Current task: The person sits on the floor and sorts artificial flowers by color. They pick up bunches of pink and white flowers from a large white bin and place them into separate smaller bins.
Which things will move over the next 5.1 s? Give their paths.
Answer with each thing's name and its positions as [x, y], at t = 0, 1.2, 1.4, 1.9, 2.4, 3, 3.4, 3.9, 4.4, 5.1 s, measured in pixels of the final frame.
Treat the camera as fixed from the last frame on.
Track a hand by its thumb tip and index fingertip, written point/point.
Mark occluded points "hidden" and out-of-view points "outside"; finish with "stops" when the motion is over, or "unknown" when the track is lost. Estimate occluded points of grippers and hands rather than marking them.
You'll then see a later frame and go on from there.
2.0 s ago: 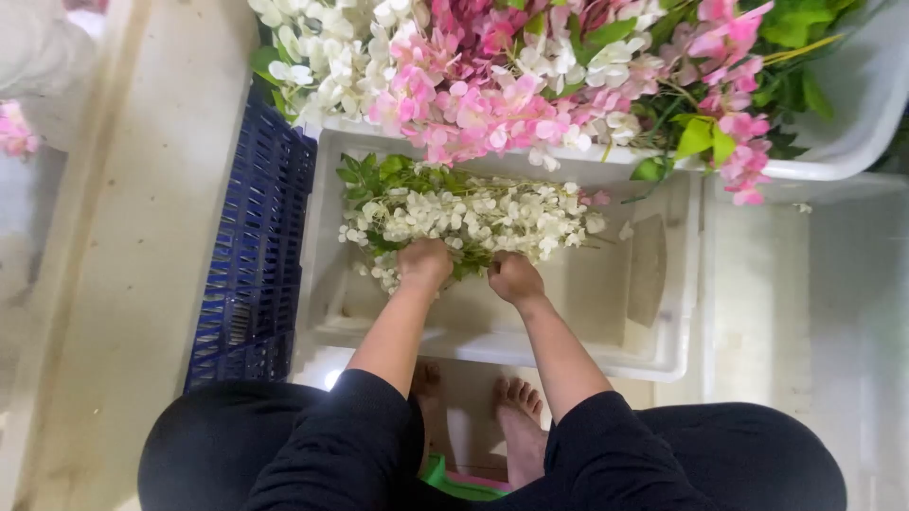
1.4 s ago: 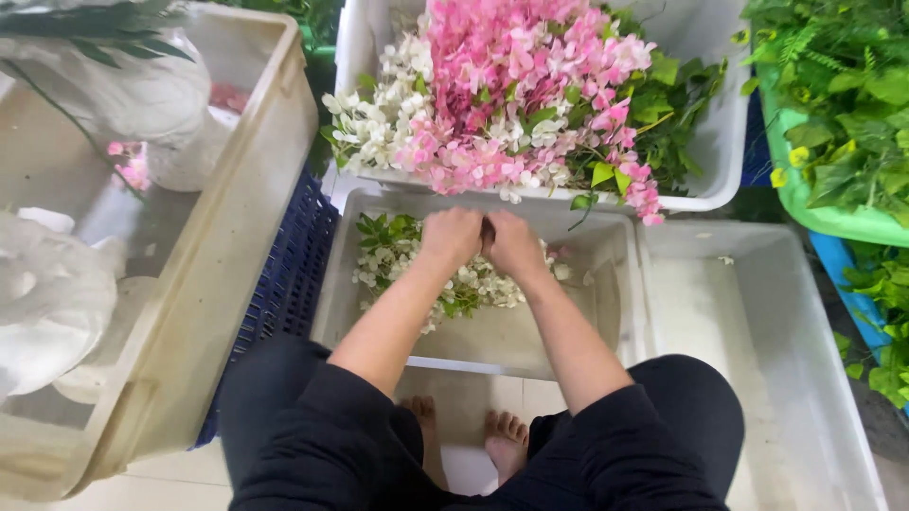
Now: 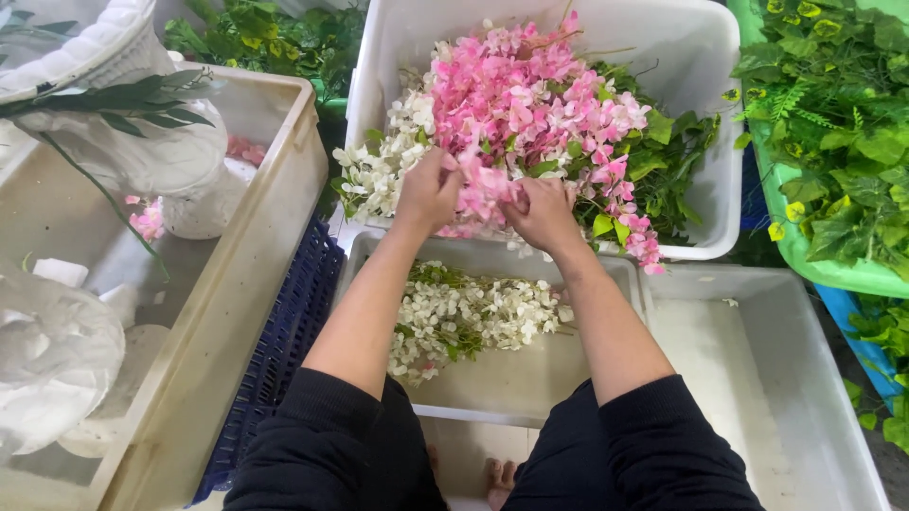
pink artificial flower bunch: [480, 187] [479, 171] [468, 161] [476, 173] [477, 175] [429, 154] [517, 269] [484, 272] [465, 277] [453, 302]
left hand: [464, 177]/[459, 173] [478, 188]/[473, 176] [465, 152]/[460, 144] [454, 152]/[453, 167] [443, 123]/[437, 171] [377, 121]/[389, 150] [501, 220]/[492, 246] [480, 194]/[469, 197] [469, 222]/[466, 216] [488, 221]/[477, 206]
right hand: [505, 211]/[513, 197] [510, 176]/[511, 154] [486, 236]/[491, 231] [552, 169]/[544, 171] [522, 204]/[527, 205] [558, 183]/[561, 182] [490, 198]/[477, 231] [472, 247]/[473, 248] [497, 217]/[502, 213] [528, 190]/[548, 179]

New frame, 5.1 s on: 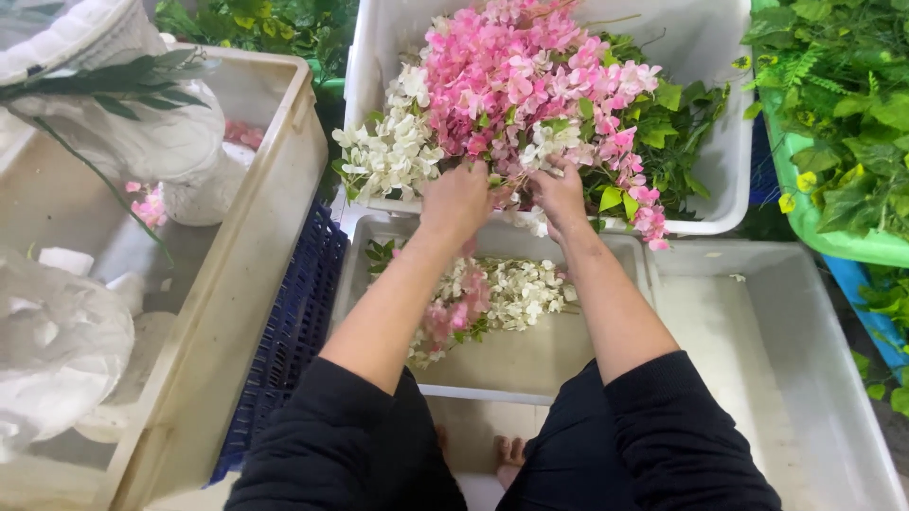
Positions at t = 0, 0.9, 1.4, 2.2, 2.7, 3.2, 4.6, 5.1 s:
pink artificial flower bunch: [454, 284] [427, 258] [405, 237] [534, 257] [545, 265] [540, 279] [540, 286] [524, 269]
left hand: [488, 201]/[477, 186] [455, 202]/[446, 203] [397, 161]/[397, 152] [551, 196]/[540, 178] [522, 267]/[529, 255] [538, 287]/[532, 229] [467, 157]/[469, 151] [511, 191]/[500, 160]
right hand: [529, 168]/[549, 156] [571, 180]/[571, 173] [576, 187]/[569, 182] [555, 155]/[556, 143] [588, 167]/[576, 166] [580, 162]/[566, 161] [598, 162]/[589, 164] [563, 179]/[549, 191]

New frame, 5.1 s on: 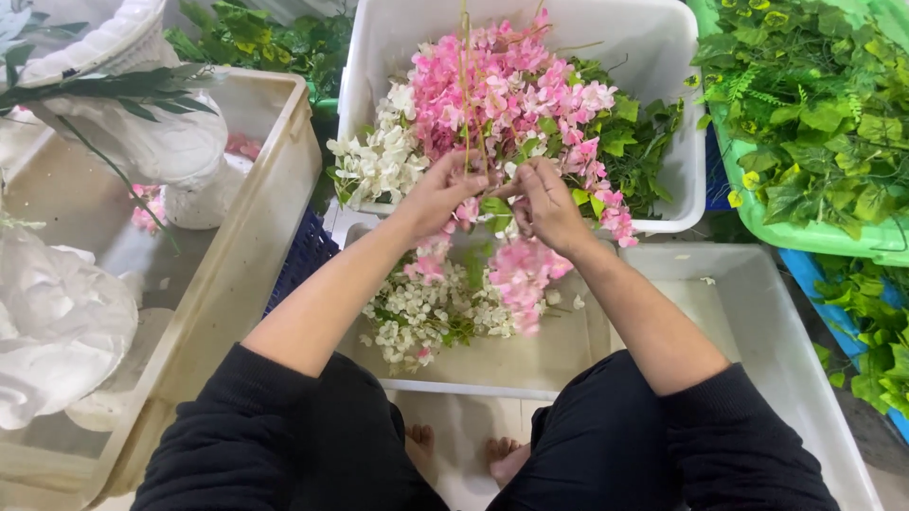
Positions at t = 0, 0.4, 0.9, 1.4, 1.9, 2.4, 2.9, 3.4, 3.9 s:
pink artificial flower bunch: [497, 248] [467, 255] [485, 264] [477, 253] [502, 239] [478, 218] [494, 204] [492, 196] [490, 244]
left hand: [484, 179]/[475, 156] [449, 152]/[456, 151] [431, 143]/[443, 138] [475, 146]/[474, 126] [508, 217]/[509, 213] [458, 166]/[462, 154] [477, 183]/[473, 146] [481, 191]/[467, 144] [463, 193]/[475, 171]
right hand: [526, 166]/[515, 178] [517, 197]/[516, 188] [506, 227]/[522, 245] [470, 221]/[480, 230] [513, 175]/[508, 188] [483, 222]/[489, 219] [524, 172]/[518, 157] [495, 205]/[500, 170] [513, 219]/[501, 209]

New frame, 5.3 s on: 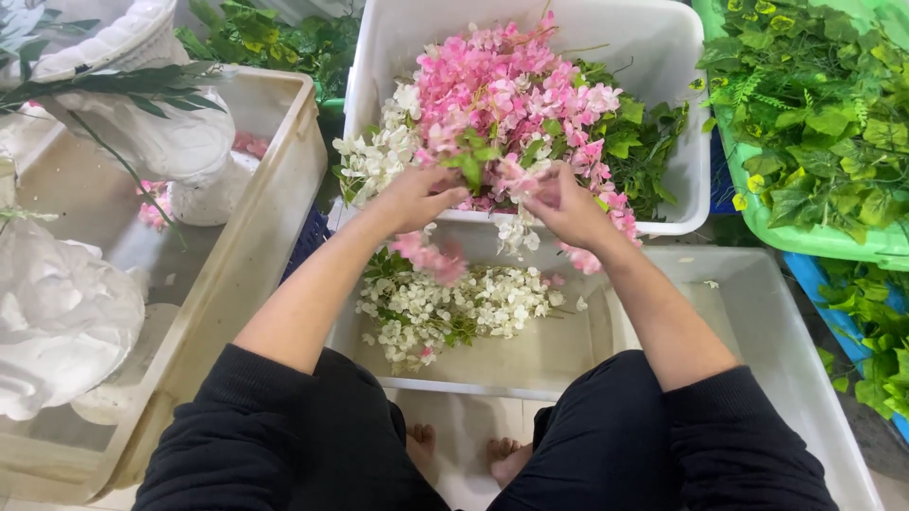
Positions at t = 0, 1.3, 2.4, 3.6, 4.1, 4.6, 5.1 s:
pink artificial flower bunch: [483, 199] [506, 223] [498, 267] [495, 264] [491, 266] stops
left hand: [466, 195]/[464, 184] [487, 234]/[499, 222] [486, 203]/[488, 205] [484, 217]/[489, 207] [486, 219]/[489, 207] [486, 211]/[488, 208] [487, 210]/[491, 206]
right hand: [522, 207]/[542, 182] [554, 153]/[544, 138] [534, 164]/[519, 175] stops

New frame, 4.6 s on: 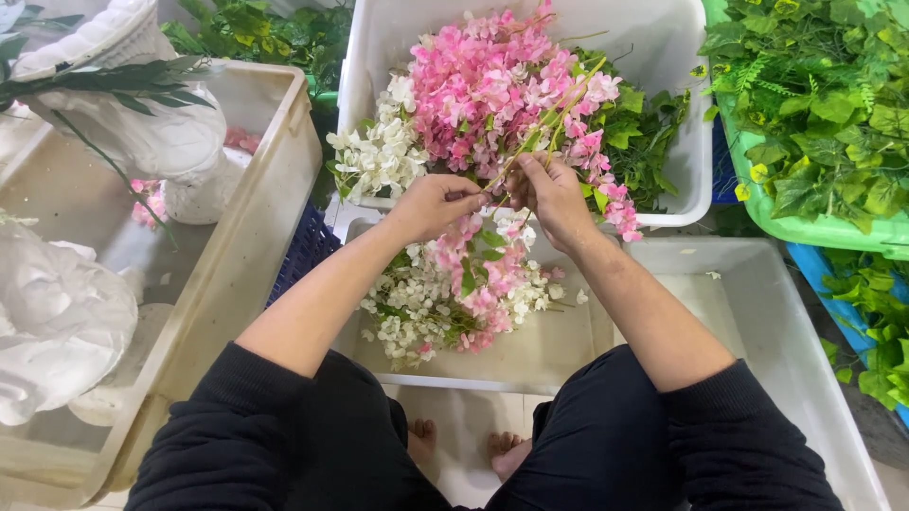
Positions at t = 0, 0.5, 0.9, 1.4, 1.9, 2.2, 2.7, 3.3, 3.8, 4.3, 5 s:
pink artificial flower bunch: [483, 263] [484, 265] [483, 264] [479, 270] [458, 270] [447, 267] [435, 273] [441, 242] [468, 156] [470, 123] [458, 135]
left hand: [480, 206]/[483, 203] [481, 205]/[486, 201] [484, 197]/[485, 191] [488, 200]/[489, 192] [495, 236]/[494, 197] [475, 210]/[486, 195] [488, 206]/[488, 201] [464, 225]/[469, 188] [467, 204]/[466, 185] [462, 157]/[463, 164] [483, 188]/[478, 175]
right hand: [527, 156]/[513, 168] [530, 155]/[516, 168] [529, 156]/[517, 168] [531, 153]/[519, 166] [540, 145]/[521, 156] [537, 140]/[516, 148] [499, 210]/[486, 188] [522, 170]/[542, 169] [579, 128]/[569, 147] [545, 132]/[535, 137] [492, 195]/[480, 180]

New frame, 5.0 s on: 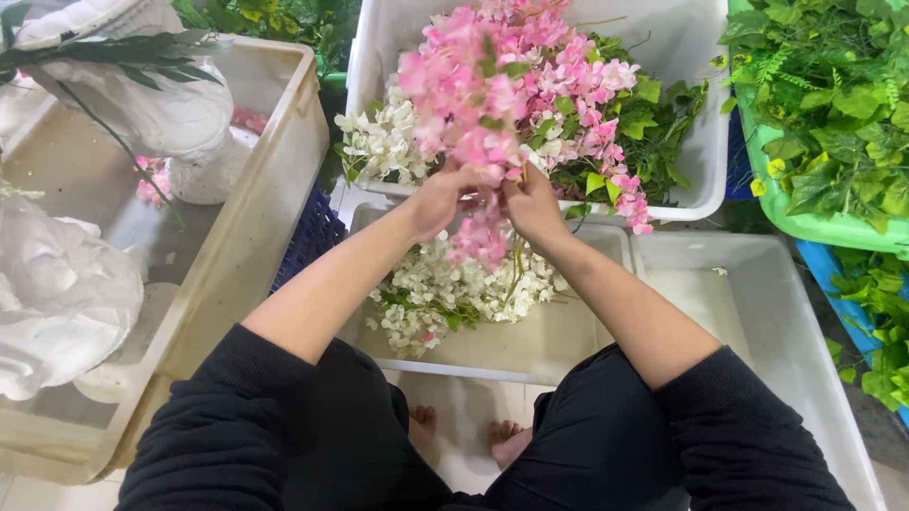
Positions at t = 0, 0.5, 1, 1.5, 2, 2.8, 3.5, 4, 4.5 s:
pink artificial flower bunch: [472, 121] [457, 133] [508, 118] [515, 114] [507, 111] [486, 276] [450, 310] [447, 334] [442, 315]
left hand: [496, 177]/[491, 164] [493, 193]/[469, 188] [472, 253]/[478, 219] [454, 258]/[462, 244] [461, 233]/[466, 228] [463, 278]/[474, 258] [438, 302]/[433, 302] [432, 337]/[433, 342] [439, 324]/[431, 321]
right hand: [505, 184]/[493, 169] [468, 220]/[485, 190] [526, 171]/[505, 177] [528, 163]/[517, 184] [530, 163]/[517, 176] [499, 286]/[508, 280] [470, 311]/[479, 314] [452, 341]/[463, 342] [457, 322]/[465, 312]

